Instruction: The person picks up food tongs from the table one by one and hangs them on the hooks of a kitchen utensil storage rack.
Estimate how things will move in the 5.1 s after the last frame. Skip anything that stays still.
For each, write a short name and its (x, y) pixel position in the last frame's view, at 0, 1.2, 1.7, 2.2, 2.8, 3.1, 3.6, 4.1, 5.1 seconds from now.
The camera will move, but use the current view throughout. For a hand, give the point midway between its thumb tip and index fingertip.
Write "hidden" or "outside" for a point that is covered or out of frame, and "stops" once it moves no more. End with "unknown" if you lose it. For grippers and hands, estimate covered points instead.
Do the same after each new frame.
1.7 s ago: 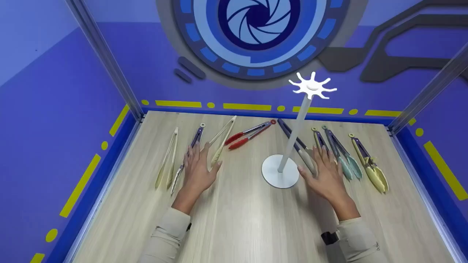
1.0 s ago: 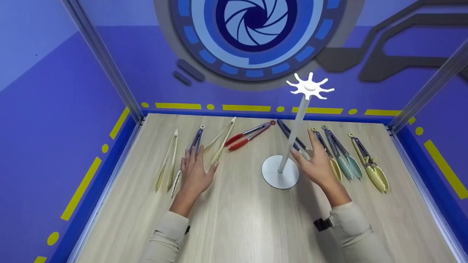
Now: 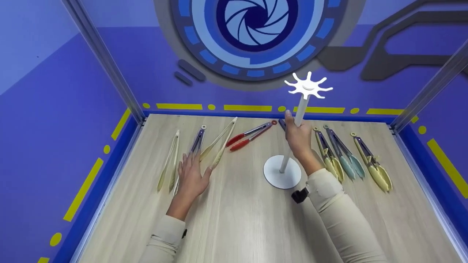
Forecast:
white utensil rack with hooks: (295, 131) (282, 129) (273, 126) (283, 127) (293, 128) stops
left hand: (208, 162) (211, 165) (210, 166) (208, 165) (197, 165) (194, 168) (194, 165) (194, 165) (177, 156)
right hand: (291, 125) (278, 123) (269, 122) (280, 121) (288, 122) (285, 122) (332, 85) (310, 85) (309, 87)

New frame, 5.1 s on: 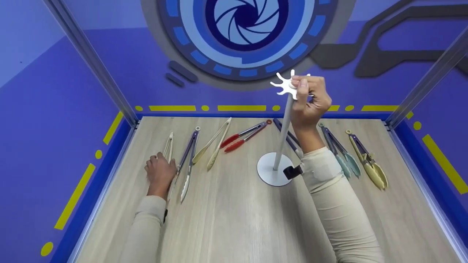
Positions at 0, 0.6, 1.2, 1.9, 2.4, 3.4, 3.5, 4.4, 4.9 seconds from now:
cream tongs: (167, 152) (166, 152) (167, 152) (168, 150) (165, 139) (189, 114) (192, 111) (243, 98) (249, 93)
left hand: (171, 159) (168, 160) (167, 161) (168, 160) (169, 155) (199, 135) (203, 133) (244, 122) (251, 116)

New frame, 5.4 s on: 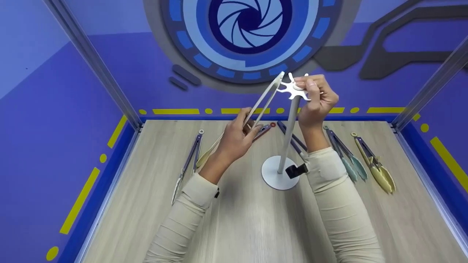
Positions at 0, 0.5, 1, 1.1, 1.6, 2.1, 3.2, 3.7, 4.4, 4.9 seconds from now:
cream tongs: (262, 104) (269, 108) (274, 110) (274, 110) (274, 110) (273, 110) (273, 112) (278, 113) (282, 112) (282, 112)
left hand: (262, 123) (270, 126) (277, 127) (277, 126) (278, 127) (278, 125) (272, 132) (271, 139) (257, 149) (221, 152)

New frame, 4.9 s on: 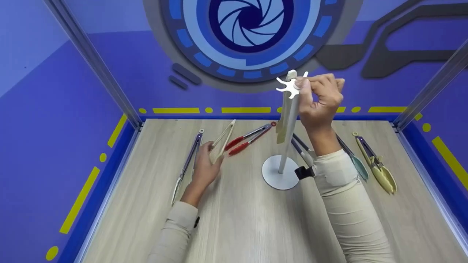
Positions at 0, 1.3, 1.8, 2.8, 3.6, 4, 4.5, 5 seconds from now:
steel tongs with white tips: (188, 162) (191, 162) (191, 162) (187, 159) (187, 147) (198, 134) (211, 128) (229, 119)
left hand: (221, 152) (194, 172) (193, 172) (187, 170) (189, 161) (199, 153) (213, 146) (228, 142)

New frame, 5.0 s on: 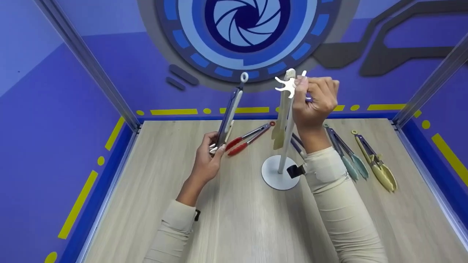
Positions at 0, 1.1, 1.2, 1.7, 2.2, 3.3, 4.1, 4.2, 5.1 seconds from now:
steel tongs with white tips: (227, 121) (244, 121) (244, 120) (245, 121) (246, 121) (247, 121) (254, 123) (253, 123) (261, 128)
left hand: (226, 143) (240, 141) (240, 141) (241, 142) (242, 140) (244, 139) (248, 140) (248, 141) (258, 146)

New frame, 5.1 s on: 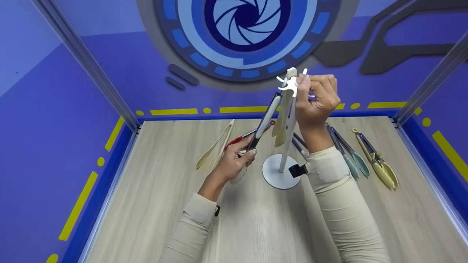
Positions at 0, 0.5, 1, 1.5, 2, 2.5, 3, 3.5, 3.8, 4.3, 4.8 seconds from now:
steel tongs with white tips: (262, 127) (265, 128) (264, 126) (268, 126) (272, 125) (276, 124) stops
left hand: (260, 146) (264, 146) (263, 144) (267, 146) (269, 145) (274, 147) (272, 149) (270, 154) (268, 155) (256, 154) (222, 154)

